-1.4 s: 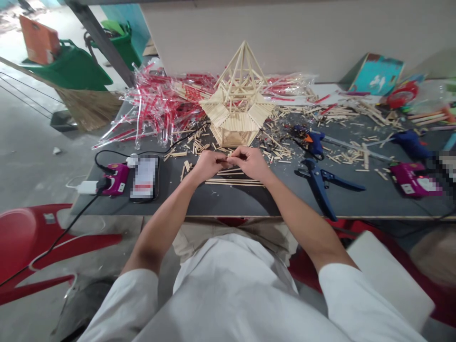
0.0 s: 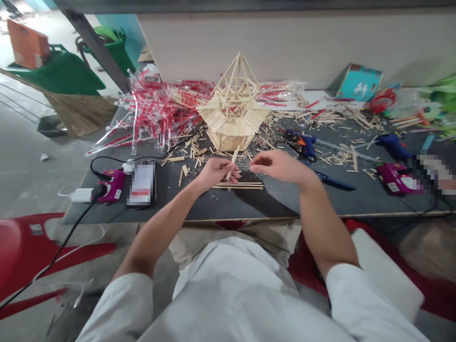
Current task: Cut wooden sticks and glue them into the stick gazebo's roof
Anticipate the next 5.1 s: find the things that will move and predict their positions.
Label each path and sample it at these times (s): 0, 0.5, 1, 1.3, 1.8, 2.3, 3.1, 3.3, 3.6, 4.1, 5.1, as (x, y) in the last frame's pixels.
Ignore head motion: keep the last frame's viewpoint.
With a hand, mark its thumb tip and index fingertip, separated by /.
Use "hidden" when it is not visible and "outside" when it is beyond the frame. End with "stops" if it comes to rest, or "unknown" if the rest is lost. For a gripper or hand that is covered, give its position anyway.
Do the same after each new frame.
blue cutting shears: (321, 178) (313, 184) (304, 182) (271, 177) (260, 173) (255, 172) (269, 175) (293, 172) (305, 177) stops
short wooden stick: (231, 169) (228, 170) (229, 169) (230, 174) (230, 179) (230, 180) (227, 164) (229, 165) (230, 167) (231, 163) (226, 156)
medium wooden stick: (233, 161) (230, 164) (231, 163) (233, 168) (234, 173) (235, 174) hidden hidden hidden hidden hidden
long wooden stick: (239, 183) (239, 183) (239, 183) (239, 183) (239, 183) (239, 183) (239, 183) (239, 183) (239, 183) (241, 182) (245, 136)
left hand: (240, 165)/(237, 172) (237, 164)/(236, 171) (238, 164)/(235, 172) (240, 170)/(236, 176) (243, 177)/(238, 183) (243, 178)/(237, 184) (229, 165)/(228, 172) (226, 165)/(227, 170) (228, 168)/(230, 174) (234, 165)/(235, 172) (230, 160)/(232, 160)
right hand: (253, 171)/(254, 169) (316, 198)/(331, 173) (308, 193)/(310, 193) (273, 185)/(280, 192) (261, 182)/(270, 187) (260, 177)/(268, 191) (275, 182)/(281, 186) (294, 182)/(306, 177) (304, 183)/(322, 173) (259, 186)/(254, 181) (242, 134)/(245, 134)

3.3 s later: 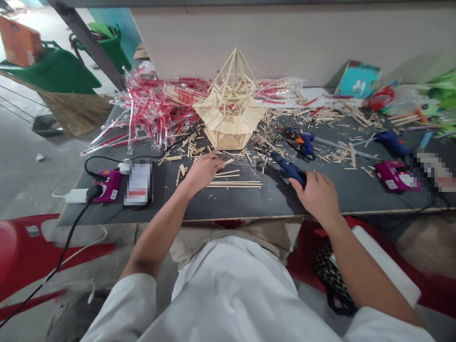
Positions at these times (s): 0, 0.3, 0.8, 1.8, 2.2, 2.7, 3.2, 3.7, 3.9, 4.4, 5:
blue cutting shears: (291, 170) (303, 175) stops
short wooden stick: (227, 163) (228, 166) (229, 162) (223, 154) (224, 158) (226, 161) hidden hidden hidden hidden (223, 168)
long wooden stick: (236, 181) (236, 181) (236, 181) (237, 136) (230, 145) (228, 143) (227, 143) (228, 142) (227, 141) (227, 140) (232, 138)
left hand: (223, 164)/(225, 169) (225, 167)/(228, 173) (231, 164)/(233, 171) (227, 159)/(230, 159) (225, 163)/(232, 160) (224, 164)/(230, 165) (217, 166)/(227, 168) (220, 165)/(226, 169) (219, 166)/(227, 168) (224, 164)/(225, 169) (232, 161)/(232, 167)
right hand: (292, 180)/(304, 175) (302, 182)/(321, 172) (257, 185)/(252, 180) (238, 132)/(242, 132) (229, 147)/(231, 144) (226, 153)/(227, 152) (226, 158)/(227, 158) stops

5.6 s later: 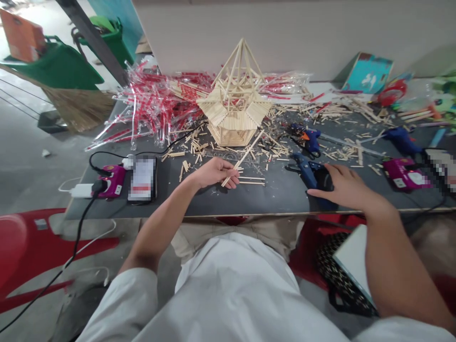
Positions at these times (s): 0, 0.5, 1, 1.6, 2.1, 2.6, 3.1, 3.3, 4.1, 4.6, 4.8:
blue cutting shears: (311, 173) (293, 179) (262, 176) (261, 177) (256, 177) (256, 177) (259, 178) (267, 176) (330, 173) (330, 175) (337, 175)
short wooden stick: (229, 178) (229, 178) (228, 180) (228, 181) (225, 181) (225, 182) (226, 183) (225, 177) (231, 161) (232, 163) (230, 158)
long wooden stick: (243, 158) (243, 158) (245, 161) (244, 162) (242, 161) (242, 162) (232, 178) (231, 172) hidden hidden hidden
left hand: (244, 173)/(238, 179) (243, 173)/(238, 179) (243, 175)/(237, 181) (243, 176)/(238, 182) (240, 175)/(235, 182) (239, 176)/(234, 182) (240, 178)/(236, 184) (240, 173)/(235, 180) (230, 163)/(234, 166) (233, 164)/(235, 170) (229, 159)/(233, 164)
right hand: (310, 188)/(323, 165) (295, 190)/(300, 189) (260, 190)/(268, 192) (258, 189)/(264, 190) (254, 185)/(264, 192) (256, 184)/(263, 192) (264, 187)/(268, 196) (273, 187)/(278, 194) (326, 184)/(346, 178) (321, 183)/(332, 171) (293, 180)/(291, 174)

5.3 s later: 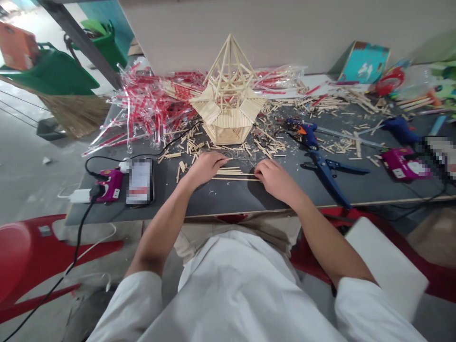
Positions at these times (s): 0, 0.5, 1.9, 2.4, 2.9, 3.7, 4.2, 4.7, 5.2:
long wooden stick: (237, 175) (254, 138) (230, 136) (225, 136) (224, 135) (226, 136) (226, 135) (227, 134) (232, 133)
left hand: (227, 161)/(230, 163) (227, 162)/(229, 168) (228, 157)/(227, 150) (229, 161)/(226, 154) (227, 161)/(225, 153) (227, 159)/(228, 159) (227, 159)/(228, 159) (227, 160)/(228, 153) (231, 158)/(231, 162)
right hand: (257, 173)/(257, 176) (273, 120)/(275, 113) (229, 142)/(231, 142) (224, 145)/(226, 145) (223, 152)/(224, 151) (223, 156)/(226, 157) (223, 156)/(228, 158) (224, 155)/(229, 158) (224, 154)/(230, 154)

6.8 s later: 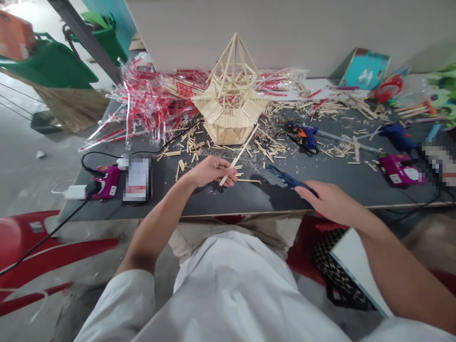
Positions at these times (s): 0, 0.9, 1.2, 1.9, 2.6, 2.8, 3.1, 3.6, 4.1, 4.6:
blue cutting shears: (292, 181) (251, 172) (248, 167) (300, 164) (312, 166) (310, 166) (314, 156) (334, 155) stops
short wooden stick: (225, 178) (226, 180) (226, 179) (230, 159) (234, 157) (232, 154) (228, 148) (243, 79) (250, 77) (243, 77)
long wooden stick: (239, 154) (242, 160) (232, 171) hidden hidden hidden hidden hidden hidden hidden
left hand: (239, 171)/(236, 178) (240, 176)/(235, 183) (240, 175)/(235, 181) (227, 160)/(230, 162) (230, 159)/(236, 158) (226, 158)/(233, 155) (228, 150)/(229, 151) (244, 90)/(238, 101) (247, 85)/(243, 95) (236, 84)/(235, 90)
right hand: (297, 188)/(302, 196) (254, 175)/(263, 190) (255, 173)/(261, 187) (299, 174)/(313, 166) (311, 174)/(327, 159) (311, 173)/(328, 159) (309, 153)/(311, 143) (253, 88)/(248, 69) (253, 66)/(257, 74) (255, 68)/(253, 74)

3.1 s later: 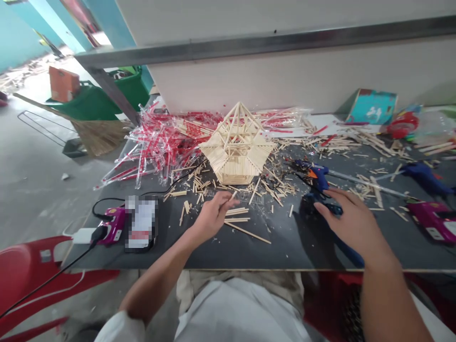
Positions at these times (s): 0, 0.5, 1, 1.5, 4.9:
blue cutting shears: (326, 207) (351, 209) stops
blue glue gun with orange trigger: (316, 175) (316, 175) hidden hidden (347, 99)
short wooden stick: (232, 198) (244, 148) (252, 142) (245, 141) hidden
left hand: (232, 202)/(233, 200) (246, 157)/(240, 164) (249, 149)/(246, 155) (239, 146)/(238, 150) (271, 198)/(275, 191)
right hand: (320, 203)/(322, 190) (255, 159)/(249, 140) (254, 137)/(258, 139) (256, 136)/(255, 138) (311, 127)/(329, 113)

